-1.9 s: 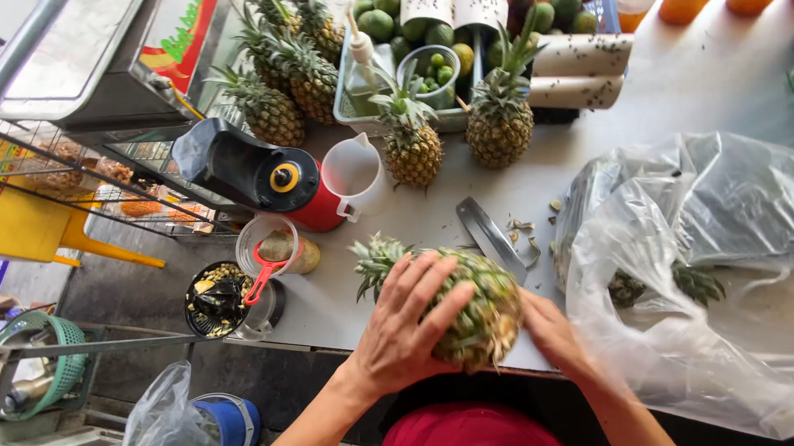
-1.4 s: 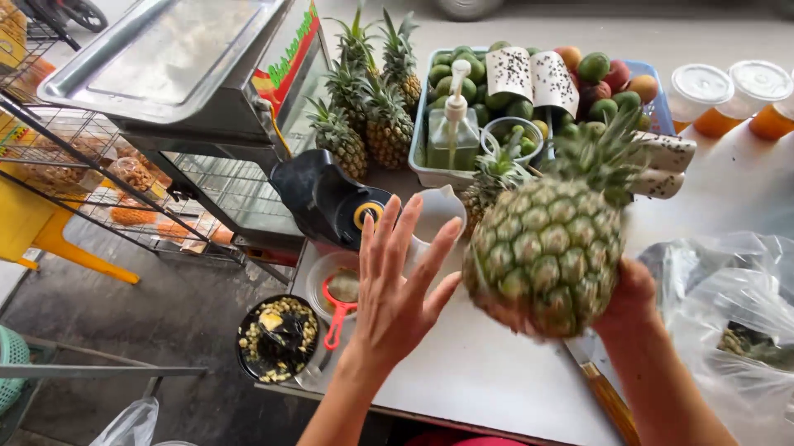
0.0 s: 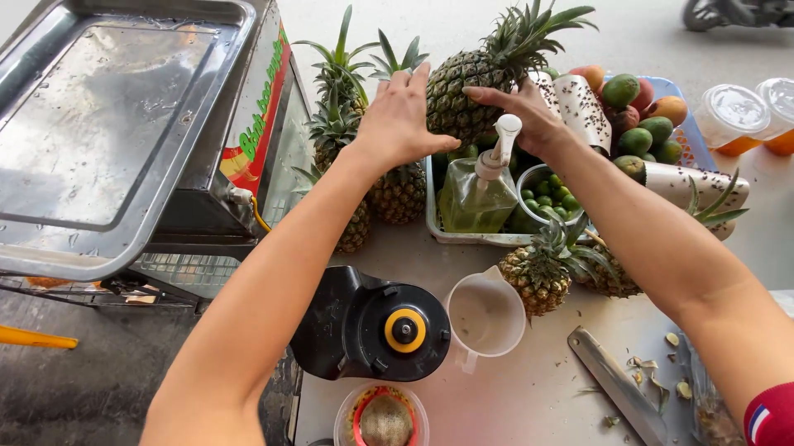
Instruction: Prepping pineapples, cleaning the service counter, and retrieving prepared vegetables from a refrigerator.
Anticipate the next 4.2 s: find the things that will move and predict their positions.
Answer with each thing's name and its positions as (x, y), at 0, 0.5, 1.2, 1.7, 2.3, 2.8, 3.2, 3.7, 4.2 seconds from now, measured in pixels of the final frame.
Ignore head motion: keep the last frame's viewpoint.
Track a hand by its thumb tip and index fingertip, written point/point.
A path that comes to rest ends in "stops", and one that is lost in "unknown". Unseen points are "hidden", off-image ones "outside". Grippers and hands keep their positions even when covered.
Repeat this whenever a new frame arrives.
large green pineapple: (469, 94) (463, 108) (462, 106) (526, 44) (555, 53) (705, 38) (727, 67) (696, 79) (644, 75)
folded sticky fly paper: (568, 109) (568, 109) (568, 109) (568, 109) (568, 109) (566, 112) (561, 115) outside (472, 11)
left hand: (456, 142)/(423, 63) (454, 155)/(435, 67) (452, 152)/(429, 70) (549, 50)/(506, 14) (494, 96)/(473, 79) (533, 108)/(518, 118) (528, 118)/(514, 125) outside outside
right hand: (475, 98)/(502, 76) (481, 96)/(477, 104) (474, 90)/(475, 100) (572, 1)/outside (562, 41)/(588, 6) (747, 7)/outside (746, 60)/(778, 15) (697, 77)/(745, 26) (624, 76)/(647, 61)

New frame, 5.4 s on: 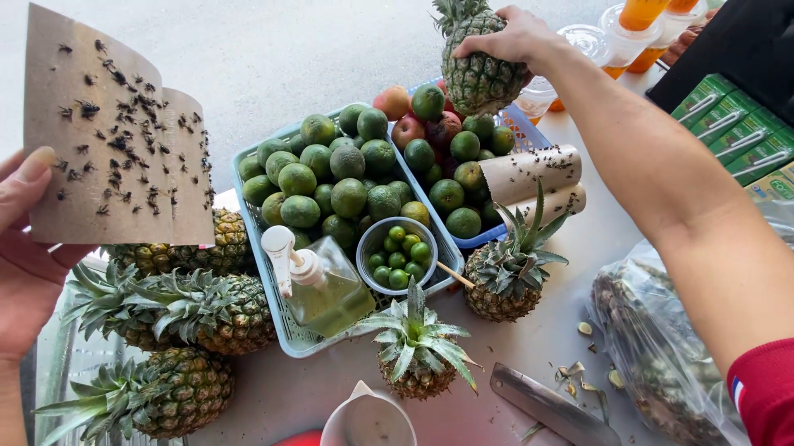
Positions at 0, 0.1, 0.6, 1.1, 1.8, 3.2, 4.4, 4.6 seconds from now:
large green pineapple: (484, 67) (477, 72) (475, 92) (477, 91) (462, 100) (473, 110) stops
small brownish pineapple: (504, 282) (504, 282) (504, 282) (504, 282) (504, 282) (504, 282) (521, 287) (524, 283)
folded sticky fly paper: (122, 142) (118, 141) (126, 148) (141, 150) (150, 154) outside outside outside
left hand: (45, 170)/(61, 155) (41, 172)/(52, 155) (47, 178)/(59, 159) (57, 176)/(73, 161) (70, 177)/(85, 156) outside/(452, 427) outside outside
right hand: (460, 60)/(497, 17) (456, 54)/(495, 20) (455, 61)/(477, 81) (478, 37)/(487, 73) (458, 113)/(482, 52) (606, 185)/(582, 121) (521, 332)/(536, 236) (511, 322)/(532, 240)

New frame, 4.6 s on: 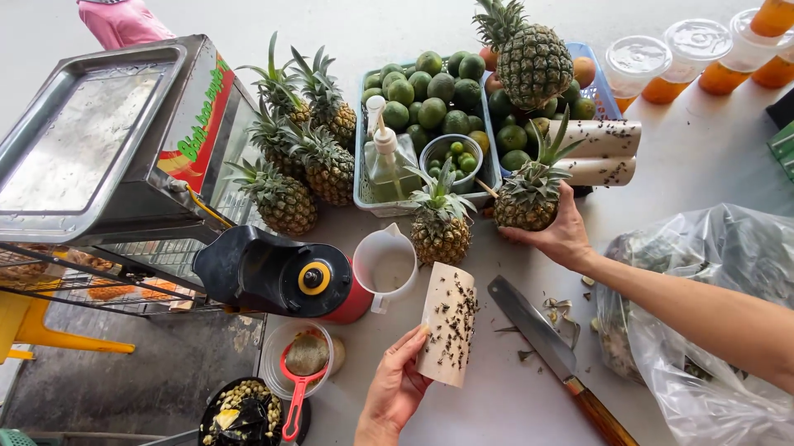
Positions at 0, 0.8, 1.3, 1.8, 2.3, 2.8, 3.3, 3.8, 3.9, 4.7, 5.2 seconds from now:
small brownish pineapple: (526, 203) (479, 70) (474, 77) stops
small yellow pineapple: (442, 235) (442, 235) (442, 235) (442, 235) (446, 233) (436, 82) (409, 82) (411, 89) (411, 89) (405, 92) (405, 92)
folded sticky fly paper: (448, 325) (466, 330) (457, 325) (442, 333) (443, 338) (461, 342) (449, 335) (444, 336) (444, 335) (543, 227) (533, 233)
left hand: (418, 336)/(432, 322) (437, 342)/(444, 333) (432, 337)/(442, 328) (418, 345)/(428, 336) (418, 349)/(428, 340) (432, 353)/(441, 345) (423, 350)/(428, 339) (421, 352)/(427, 340) (418, 351)/(425, 338) (491, 224)/(508, 215) (485, 245)/(480, 239)
right hand: (507, 233)/(549, 179) (450, 80)/(485, 17) (451, 83)/(476, 18) (468, 265)/(470, 214) (439, 260)/(459, 197) (411, 85)/(459, 29) (379, 73)/(431, 46) (382, 73)/(439, 54) (386, 74)/(440, 51) (751, 236)/(744, 168) (785, 373)/(771, 345)

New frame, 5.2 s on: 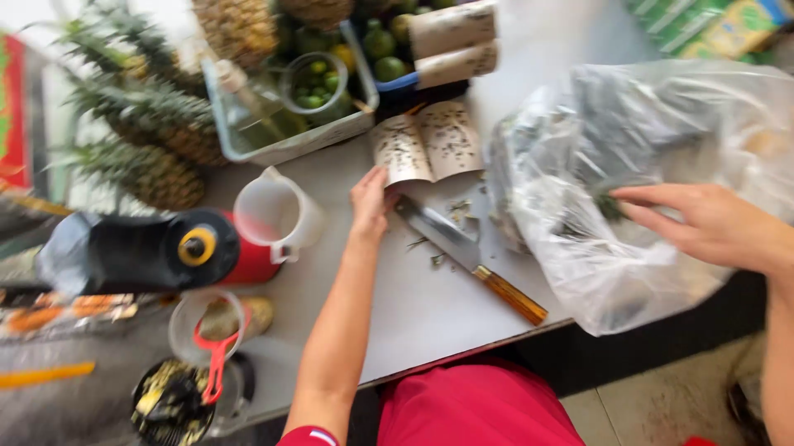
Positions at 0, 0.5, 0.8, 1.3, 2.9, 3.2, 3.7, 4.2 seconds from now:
red and black juicer: (167, 250) (167, 250) (167, 250) (170, 243) (191, 322) stops
plastic cup with red strainer: (218, 325) (218, 325) (218, 325) (228, 321) (340, 313) stops
clear plastic bag: (633, 192) (633, 192) (633, 192) (633, 192) (611, 162) (571, 174) (588, 150) (588, 150)
green pineapple with leafy crown: hidden hidden hidden hidden (623, 199) (623, 199) (556, 195) (562, 212)
left hand: (383, 169)/(380, 164) (318, 347)/(317, 319) outside/(58, 425) (77, 272)/(96, 242) outside/(247, 425) (630, 236)/(638, 227) (550, 222)/(554, 162) (556, 243)/(570, 175)
right hand: (631, 211)/(623, 191) (549, 194)/(520, 164) (414, 288)/(387, 263) (249, 321)/(252, 299) (630, 206)/(625, 197) (583, 283)/(568, 273) (650, 221)/(633, 194) (702, 203)/(691, 165)

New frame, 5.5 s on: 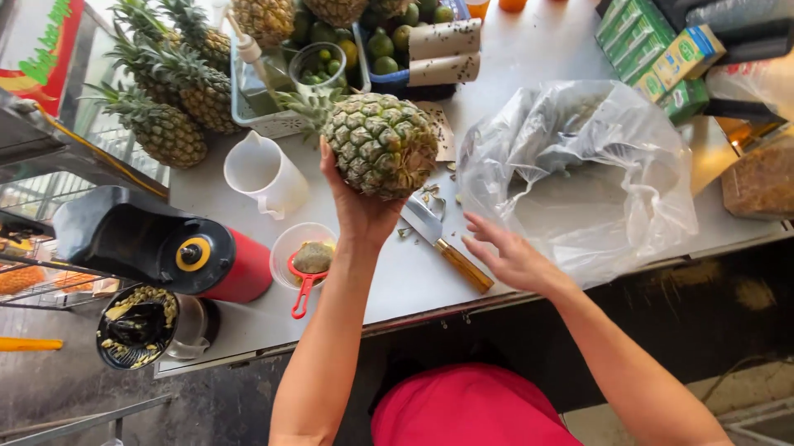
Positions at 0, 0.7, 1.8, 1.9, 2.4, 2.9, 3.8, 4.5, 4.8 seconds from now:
clear plastic bag: (577, 180) (577, 180) (577, 180) (577, 180) (577, 180) (577, 180) (568, 200) (557, 170) (591, 161)
green pineapple with leafy crown: (380, 145) (332, 165) (164, 137) (173, 140) (196, 149) (206, 147) stops
green pineapple with small crown: hidden hidden hidden hidden hidden hidden hidden (586, 130) (607, 144)
left hand: (320, 148)/(367, 121) (368, 208)/(287, 112) (129, 165)/(139, 144) (142, 165)/(147, 139) (183, 169)/(185, 140) (198, 178)/(215, 174) (223, 238)/(238, 207) (566, 122)/(560, 97) (592, 146)/(584, 132)
right hand: (469, 242)/(466, 211) (355, 236)/(351, 113) (157, 162)/(170, 101) (167, 167)/(179, 107) (182, 172)/(192, 115) (205, 158)/(207, 124) (569, 201)/(571, 190) (592, 162)/(585, 102) (604, 160)/(602, 109)

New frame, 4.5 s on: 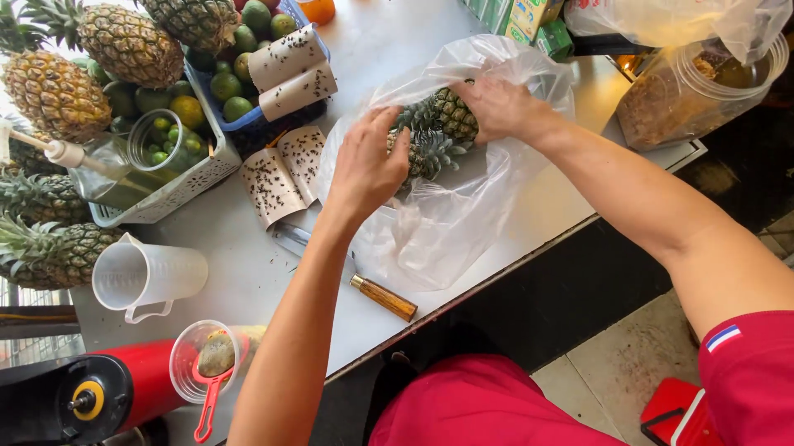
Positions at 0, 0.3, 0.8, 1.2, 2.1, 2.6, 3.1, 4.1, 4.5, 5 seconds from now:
clear plastic bag: (440, 167) (463, 154) (447, 227) (447, 227) (494, 108) (444, 159) stops
green pineapple with small crown: (459, 111) (483, 122) (467, 178) (433, 203) (271, 288) (293, 296) (320, 291) (326, 252) (327, 253) (329, 259)
knife with wooden handle: (347, 275) (347, 275) (347, 275) (347, 275) (347, 275) (347, 275) (395, 259) (371, 265) (358, 253) (380, 245)
left hand: (405, 136)/(394, 107) (434, 161)/(428, 141) (436, 159)/(430, 126) (386, 184)/(404, 164) (200, 311)/(265, 260) (259, 317)/(295, 278) (293, 293)/(310, 285) (350, 283)/(306, 216) (347, 280)/(309, 222) (349, 292)/(314, 230)
right hand: (478, 141)/(449, 81) (484, 140)/(468, 83) (486, 130)/(458, 145) (468, 152)/(439, 148) outside (382, 303)/(382, 283) (412, 302)/(414, 273) (397, 319)/(395, 283) (388, 309)/(387, 278) (402, 286)/(400, 259)

